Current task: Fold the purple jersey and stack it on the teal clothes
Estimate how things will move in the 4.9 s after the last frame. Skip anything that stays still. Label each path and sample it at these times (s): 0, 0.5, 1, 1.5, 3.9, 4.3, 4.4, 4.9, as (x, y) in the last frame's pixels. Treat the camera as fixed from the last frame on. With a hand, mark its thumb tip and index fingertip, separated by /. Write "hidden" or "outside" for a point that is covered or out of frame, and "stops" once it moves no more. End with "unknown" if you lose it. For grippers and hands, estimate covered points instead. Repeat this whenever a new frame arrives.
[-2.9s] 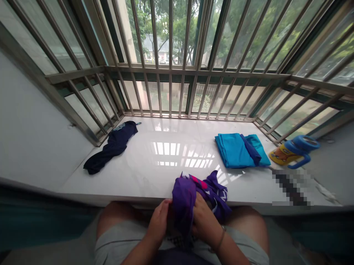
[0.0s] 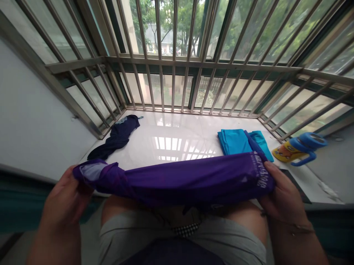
purple jersey: (177, 183) (178, 174) (178, 173) (178, 174) hidden (178, 208) (175, 187) (173, 167)
left hand: (85, 165)/(86, 165) (135, 152)/(131, 147) (163, 179)/(163, 167) (163, 145)/(165, 146) unknown
right hand: (261, 158)/(254, 153) (210, 157)/(212, 154) (199, 183)/(196, 181) (209, 181)/(208, 175) unknown

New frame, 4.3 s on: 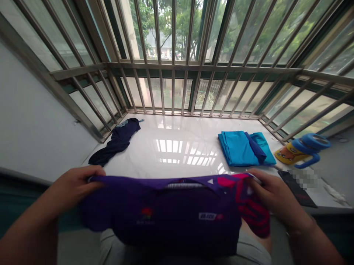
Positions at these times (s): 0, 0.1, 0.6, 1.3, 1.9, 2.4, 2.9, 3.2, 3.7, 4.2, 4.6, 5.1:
purple jersey: (177, 213) (175, 192) (174, 171) (175, 173) (175, 173) (173, 173) (172, 171) (168, 171) (167, 171) (165, 172) (167, 175) (163, 175)
left hand: (114, 171)/(108, 176) (125, 155)/(120, 161) (166, 168)/(166, 159) unknown
right hand: (243, 175)/(241, 179) (224, 154)/(227, 160) (195, 168)/(196, 159) (201, 171)/(199, 165) (222, 167)/(224, 167) (225, 158)/(228, 160) (217, 163)/(217, 163) (197, 202)/(197, 204) (206, 190)/(203, 189) (191, 173)/(190, 163) (188, 172)/(190, 162) (188, 172)/(190, 161)

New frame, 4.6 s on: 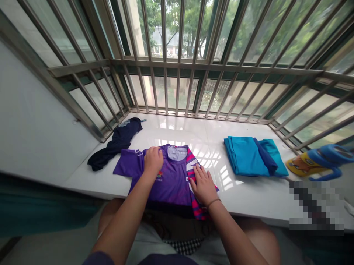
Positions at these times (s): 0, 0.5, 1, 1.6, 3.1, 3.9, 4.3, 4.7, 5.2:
purple jersey: (168, 180) (164, 181) (171, 183) (170, 183) (171, 186) (170, 186) (169, 185) (170, 183) (175, 182)
left hand: (159, 152)/(159, 149) (125, 159)/(123, 162) (142, 196)/(148, 196) (136, 189)/(135, 191) (127, 195)/(135, 187) (136, 190)/(137, 190) (125, 184)/(126, 188) (136, 174)/(139, 176) (168, 150)/(165, 150)
right hand: (190, 179)/(193, 167) (190, 179)/(193, 167) (191, 179)/(193, 168) (165, 160)/(162, 158) (169, 152)/(164, 151) (167, 151)/(164, 152) (167, 150)/(164, 151) (181, 144)/(178, 143) (187, 151)/(188, 152)

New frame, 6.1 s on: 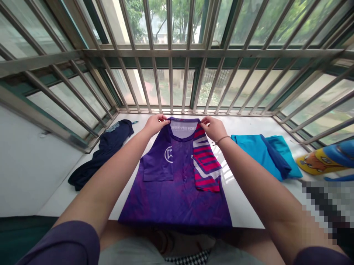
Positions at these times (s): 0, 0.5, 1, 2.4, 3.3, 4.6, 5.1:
purple jersey: (180, 177) (179, 188) (178, 189) (178, 194) (179, 194) (180, 181) (179, 175)
left hand: (169, 122)/(167, 122) (151, 192)/(157, 192) (157, 156)/(157, 153) (141, 209)/(141, 206) (120, 229)/(139, 219) (133, 172)/(133, 174) (140, 170)/(135, 167)
right hand: (201, 124)/(201, 124) (199, 201)/(196, 203) (206, 165)/(208, 161) (222, 202)/(218, 195) (238, 230)/(229, 221) (231, 179)/(231, 175) (219, 175)/(223, 177)

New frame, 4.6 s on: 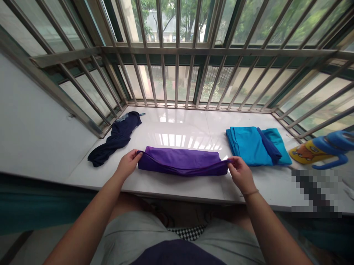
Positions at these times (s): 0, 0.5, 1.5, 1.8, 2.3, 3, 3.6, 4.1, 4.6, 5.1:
purple jersey: (183, 162) (182, 160) (187, 166) (189, 167) (184, 164) (159, 155) (160, 160) (165, 165) (202, 169) (256, 124)
left hand: (143, 153)/(142, 156) (148, 153)/(143, 151) (149, 152)/(146, 149) (156, 158)/(159, 155) (192, 188)/(194, 176) (179, 182)/(178, 172) (145, 163)/(143, 160) (149, 164)/(150, 164) (151, 169)/(152, 166) (151, 170)/(153, 169)
right hand: (228, 162)/(227, 160) (217, 160)/(221, 163) (228, 179)/(229, 185) (225, 176)/(228, 185) (223, 170)/(222, 176) (146, 148)/(151, 148) (177, 156)/(183, 154) (173, 161)/(178, 163) (216, 165)/(213, 161) (262, 132)/(261, 127)

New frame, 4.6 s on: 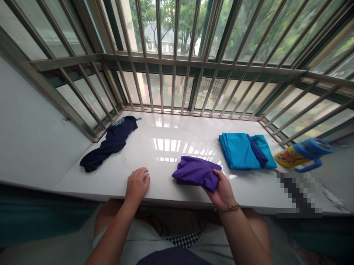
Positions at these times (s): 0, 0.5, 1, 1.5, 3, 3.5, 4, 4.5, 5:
purple jersey: (197, 173) (244, 131) (245, 150) (241, 152) stops
dark navy garment: (110, 143) (110, 143) (110, 143) (110, 143) (158, 192) (155, 202) (172, 207) outside (173, 256)
left hand: (146, 174)/(148, 171) (146, 175)/(148, 174) (147, 175)/(148, 174) (145, 174)/(147, 172) (169, 246)/(170, 240) (144, 260)/(136, 262) (131, 228)/(131, 213) (176, 238)/(178, 241) (169, 225)/(171, 223)
right hand: (210, 169)/(207, 165) (250, 138)/(249, 133) (242, 161)/(249, 164) (223, 185)/(223, 186) (193, 187)/(190, 182) (171, 169)/(172, 171) (217, 205)/(213, 206) outside/(192, 257) (187, 235)/(185, 236)

